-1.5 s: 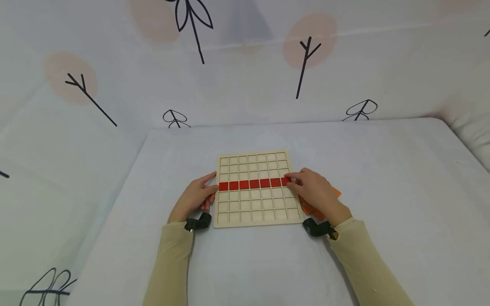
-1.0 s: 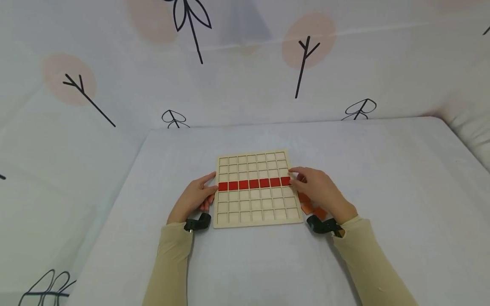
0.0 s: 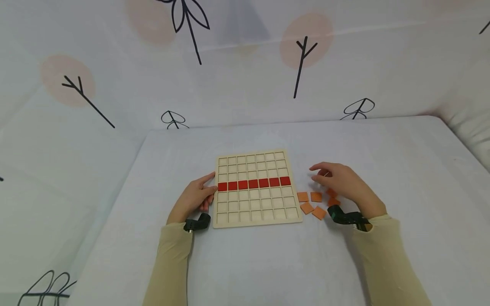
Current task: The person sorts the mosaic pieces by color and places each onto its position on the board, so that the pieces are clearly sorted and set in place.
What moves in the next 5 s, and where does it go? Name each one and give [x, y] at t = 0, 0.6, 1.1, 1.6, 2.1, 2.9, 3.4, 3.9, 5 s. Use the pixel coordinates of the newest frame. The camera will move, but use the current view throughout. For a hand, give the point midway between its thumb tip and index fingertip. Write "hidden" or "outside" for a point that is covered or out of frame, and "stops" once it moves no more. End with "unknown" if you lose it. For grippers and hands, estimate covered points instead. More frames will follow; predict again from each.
orange square tile: [332, 193] [332, 193] [332, 193] [332, 193] [329, 192] [325, 186] [318, 180] [312, 174] [290, 178]
right hand: [319, 175] [333, 177] [341, 183] [344, 188] [336, 192] [330, 185] [324, 179] [317, 174] [296, 178]

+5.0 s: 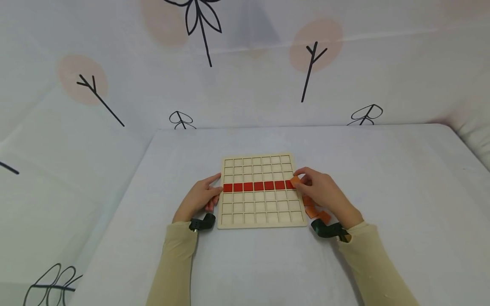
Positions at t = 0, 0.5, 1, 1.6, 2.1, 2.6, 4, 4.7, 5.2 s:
orange square tile: [296, 181] [287, 184] [268, 193] [254, 188] [238, 187] [231, 194] [227, 196] stops
right hand: [301, 181] [293, 185] [276, 192] [262, 188] [245, 188] [239, 194] stops

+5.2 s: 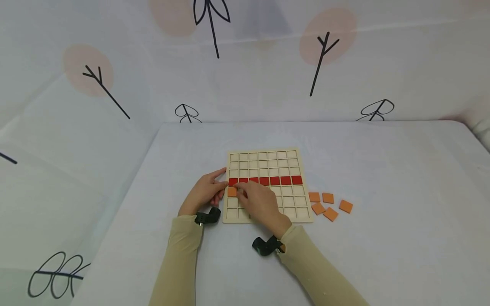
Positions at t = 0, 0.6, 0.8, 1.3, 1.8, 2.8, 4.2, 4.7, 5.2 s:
right hand: [243, 190] [243, 189] [243, 189] [245, 190] [260, 179] [306, 175] [333, 195] [337, 194] [339, 191]

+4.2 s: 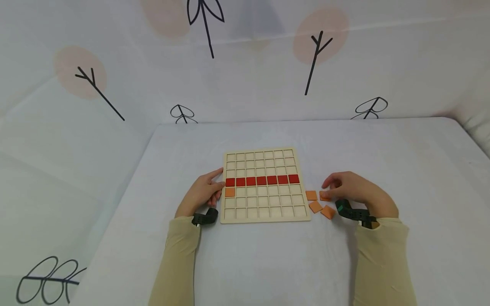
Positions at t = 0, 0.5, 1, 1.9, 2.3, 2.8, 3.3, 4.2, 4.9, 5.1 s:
orange square tile: [325, 196] [326, 193] [325, 191] [321, 186] [320, 184] [319, 181] [317, 177] [299, 176] [285, 176] [281, 177]
right hand: [330, 193] [333, 192] [335, 189] [328, 187] [326, 186] [324, 180] [323, 176] [305, 175] [290, 175] [288, 175]

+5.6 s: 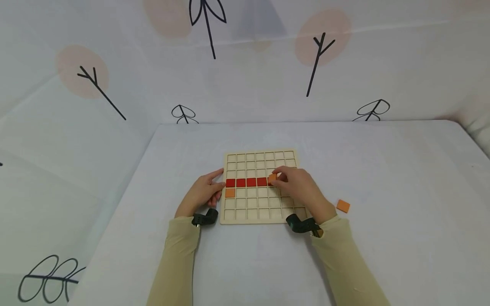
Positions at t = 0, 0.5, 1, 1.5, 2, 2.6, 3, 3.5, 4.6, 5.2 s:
orange square tile: [272, 178] [263, 180] [252, 184] [248, 187] [245, 192] [243, 193] stops
right hand: [278, 180] [269, 181] [258, 186] [255, 188] [252, 192] [251, 194] [249, 194] [249, 193] [254, 195] [265, 181]

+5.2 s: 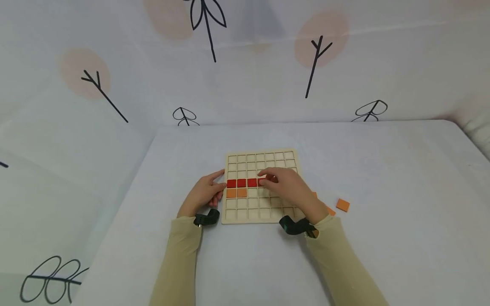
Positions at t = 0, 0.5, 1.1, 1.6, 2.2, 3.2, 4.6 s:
right hand: [265, 180] [272, 183] [298, 189] [324, 194] [343, 195] [347, 207] [347, 202]

